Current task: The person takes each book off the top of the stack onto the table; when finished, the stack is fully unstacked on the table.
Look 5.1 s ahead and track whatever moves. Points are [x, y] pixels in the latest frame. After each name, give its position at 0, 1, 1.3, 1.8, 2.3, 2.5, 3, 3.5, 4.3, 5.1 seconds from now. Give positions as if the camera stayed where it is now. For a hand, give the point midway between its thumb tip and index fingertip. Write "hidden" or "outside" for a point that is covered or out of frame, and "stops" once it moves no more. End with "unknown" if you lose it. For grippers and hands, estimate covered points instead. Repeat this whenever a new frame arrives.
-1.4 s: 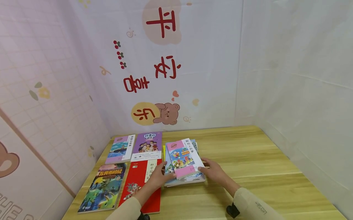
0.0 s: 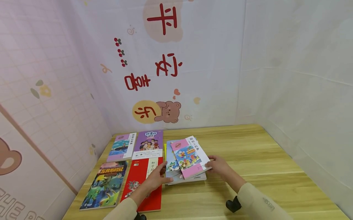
small pink book with colorful cover picture: [190, 157] [194, 147] [203, 137] [216, 134] [211, 137] [211, 139] [210, 139] [212, 140] stops
blue fairy-tale book with girl on cover: [173, 166] [173, 166] [173, 166] [173, 166] [173, 166] [173, 166] [173, 166] [173, 166] [173, 166] [188, 160]
right hand: [206, 164] [210, 154] [218, 146] [228, 142] [223, 144] [224, 143] [215, 142] [208, 147] [204, 160] [203, 163]

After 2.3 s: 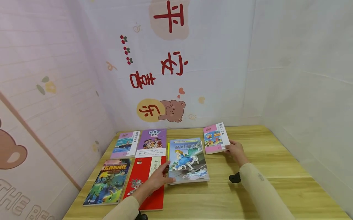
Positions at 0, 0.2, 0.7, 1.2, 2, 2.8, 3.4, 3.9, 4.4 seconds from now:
right hand: [228, 145] [228, 144] [219, 143] [212, 148] [207, 161] [206, 164] [205, 166] [207, 166] [208, 168]

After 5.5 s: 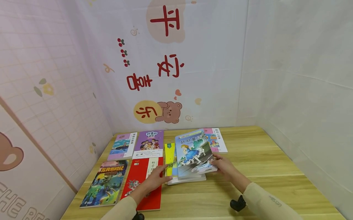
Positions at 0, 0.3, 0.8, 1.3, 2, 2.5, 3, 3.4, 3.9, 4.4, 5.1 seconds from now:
blue fairy-tale book with girl on cover: [195, 153] [199, 150] [211, 141] [223, 137] [245, 134] [244, 137] [242, 138] [242, 141] stops
right hand: [211, 159] [216, 156] [226, 149] [240, 143] [262, 140] [263, 139] [264, 139] [255, 137] [232, 140] [216, 148] [204, 161]

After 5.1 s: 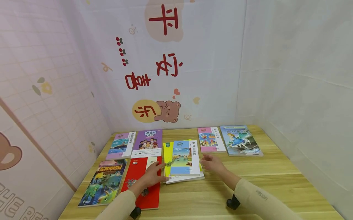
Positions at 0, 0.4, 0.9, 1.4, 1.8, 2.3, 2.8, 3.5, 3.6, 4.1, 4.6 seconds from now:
small light-blue book with landscape cover: [185, 158] [185, 158] [186, 158] [187, 158] [187, 158] [189, 157] [192, 161] [199, 161] [201, 160] [217, 161] [222, 172]
right hand: [202, 159] [199, 162] [198, 162] [200, 162] [200, 161] [200, 160] [203, 163] [210, 161] [212, 161] [230, 162] [236, 175]

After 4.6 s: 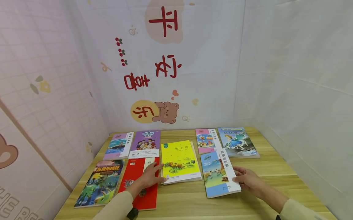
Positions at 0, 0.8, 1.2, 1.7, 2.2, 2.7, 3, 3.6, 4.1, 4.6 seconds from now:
right hand: [233, 175] [235, 174] [235, 170] [222, 165] [208, 165] [200, 164] [199, 164] [198, 164] [198, 161] [195, 161]

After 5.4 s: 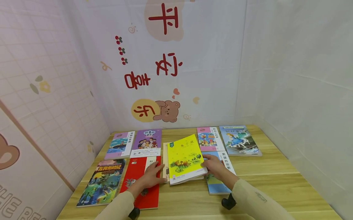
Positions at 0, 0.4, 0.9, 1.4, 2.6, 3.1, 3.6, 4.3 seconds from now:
yellow book: [186, 159] [186, 161] [187, 160] [194, 159] [240, 167] [252, 175] [264, 183] [264, 183]
right hand: [201, 161] [200, 163] [202, 162] [210, 161] [260, 172] unknown

